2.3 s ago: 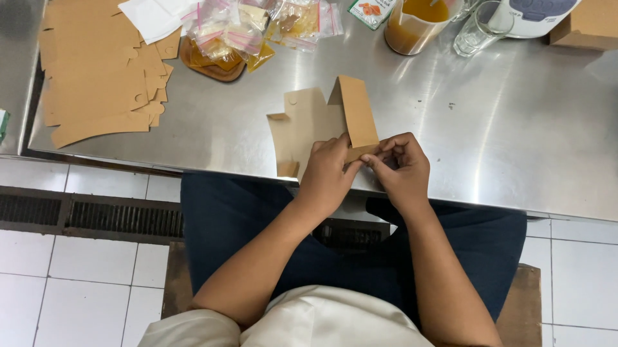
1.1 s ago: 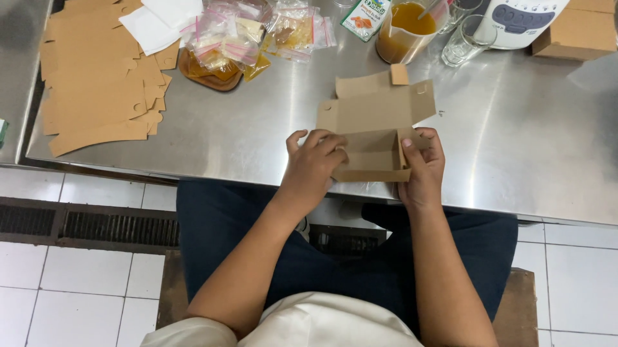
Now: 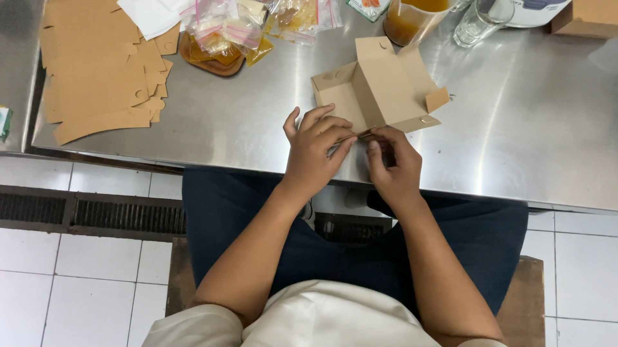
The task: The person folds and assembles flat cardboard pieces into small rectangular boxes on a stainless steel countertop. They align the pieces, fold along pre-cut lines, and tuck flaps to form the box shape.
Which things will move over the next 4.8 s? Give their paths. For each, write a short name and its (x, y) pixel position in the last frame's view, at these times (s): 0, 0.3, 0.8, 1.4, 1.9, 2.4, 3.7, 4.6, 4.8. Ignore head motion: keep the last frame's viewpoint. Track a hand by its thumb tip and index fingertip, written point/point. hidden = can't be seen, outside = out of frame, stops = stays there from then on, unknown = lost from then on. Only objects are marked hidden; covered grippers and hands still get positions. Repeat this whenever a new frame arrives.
left hand: (355, 137)/(353, 139) (356, 137)/(357, 138) (359, 133)/(359, 134) (362, 131)/(362, 138) (364, 133)/(364, 138) (362, 132)/(363, 135) (360, 127)/(365, 124) (365, 130)/(370, 124) (366, 130)/(370, 126)
right hand: (376, 141)/(373, 132) (369, 139)/(367, 133) (370, 136)/(366, 134) (376, 135)/(372, 135) (375, 136)/(383, 130) (371, 137)/(373, 140) (374, 135)/(381, 132) (379, 134)/(386, 136) (384, 132)/(387, 130)

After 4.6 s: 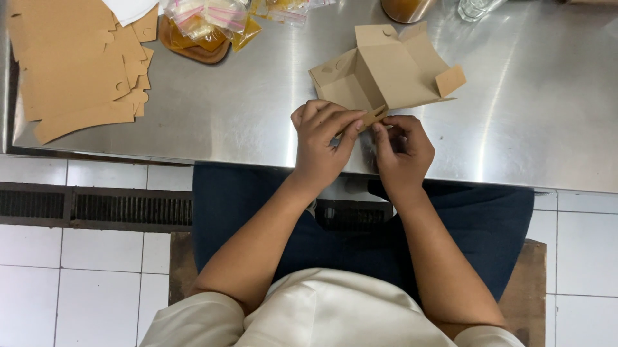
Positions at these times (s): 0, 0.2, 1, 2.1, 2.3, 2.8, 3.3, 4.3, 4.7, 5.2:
left hand: (362, 118)/(367, 112) (363, 119)/(367, 113) (365, 121)/(365, 122) (360, 118)/(362, 115) (359, 117)/(361, 114) (361, 120)/(363, 116) (364, 123)/(358, 127) (374, 124)/(364, 130) (374, 122)/(366, 123) (366, 124)/(363, 127)
right hand: (377, 122)/(385, 123) (382, 119)/(386, 117) (372, 123)/(383, 123) (384, 126)/(372, 131) (382, 126)/(369, 133) (375, 126)/(376, 130) (385, 122)/(381, 117) (380, 121)/(380, 126) (378, 118)/(380, 125) (374, 121)/(388, 120)

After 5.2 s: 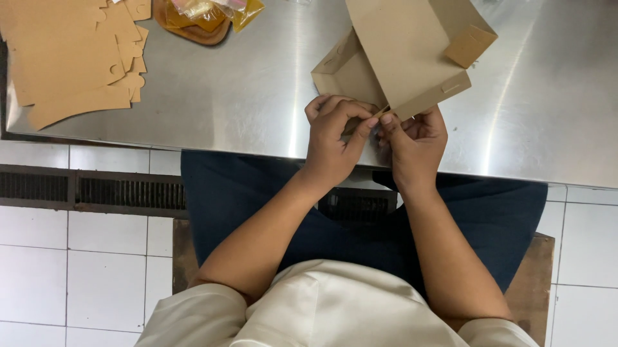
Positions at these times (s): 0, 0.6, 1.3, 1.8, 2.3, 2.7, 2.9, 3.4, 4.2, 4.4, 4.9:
brown cardboard folding box: (394, 58) (384, 61) (383, 69) (376, 93) (381, 96) (395, 75) (394, 75) (379, 67) (357, 70) (357, 73) (341, 81)
left hand: (376, 116)/(372, 119) (371, 122)/(377, 99) (365, 122)/(365, 125) (334, 108)/(311, 74) (336, 109)/(326, 81) (324, 96)/(333, 73) (323, 95)/(328, 74) (329, 99)/(319, 77) (365, 122)/(346, 99) (361, 120)/(340, 94) (360, 120)/(352, 123)
right hand: (384, 112)/(399, 110) (390, 110)/(390, 113) (369, 122)/(404, 84) (412, 109)/(418, 99) (419, 108)/(427, 100) (425, 104)/(435, 88) (425, 101)/(434, 84) (419, 112)/(434, 111) (392, 124)/(397, 125) (393, 129)/(403, 125) (395, 126)/(397, 132)

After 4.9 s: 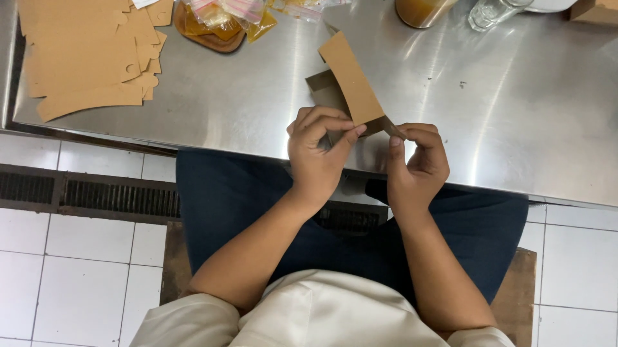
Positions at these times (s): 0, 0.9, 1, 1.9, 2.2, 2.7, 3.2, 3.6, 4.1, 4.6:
brown cardboard folding box: (348, 89) (341, 96) (340, 97) (335, 96) (338, 95) (342, 96) (341, 96) (346, 96) (358, 92) (362, 90)
left hand: (363, 125)/(356, 127) (376, 135)/(373, 133) (376, 135)/(371, 134) (371, 132)/(366, 132) (372, 132)/(368, 132) (375, 134)/(370, 134) (374, 133)/(370, 135) (374, 135)/(371, 135) (384, 139)/(379, 132) (370, 132)/(369, 134)
right hand: (395, 132)/(397, 137) (382, 132)/(384, 135) (382, 131)/(384, 134) (384, 132)/(385, 134) (382, 133)/(382, 134) (378, 135)/(381, 135) (380, 135)/(381, 135) (381, 135)/(381, 136) (385, 134)/(390, 138) (381, 136)/(386, 142)

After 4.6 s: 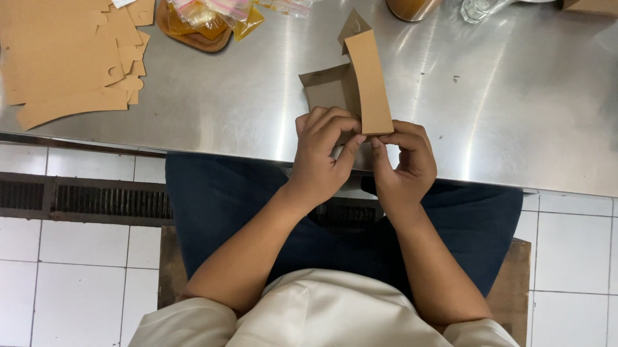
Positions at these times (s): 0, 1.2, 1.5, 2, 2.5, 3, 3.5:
brown cardboard folding box: (354, 89) (351, 86) (360, 100) (368, 110) (366, 90) (360, 82) (345, 87)
left hand: (364, 132)/(363, 134) (374, 137)/(370, 144) (371, 148)/(371, 152) (367, 153)/(368, 161) (340, 148)/(345, 148) (376, 149)/(377, 128) (372, 140)/(364, 137)
right hand: (375, 135)/(380, 141) (413, 115)/(384, 115) (415, 111)/(390, 101) (405, 110)/(405, 94) (422, 110)/(431, 100) (390, 119)/(413, 104) (371, 134)/(391, 115)

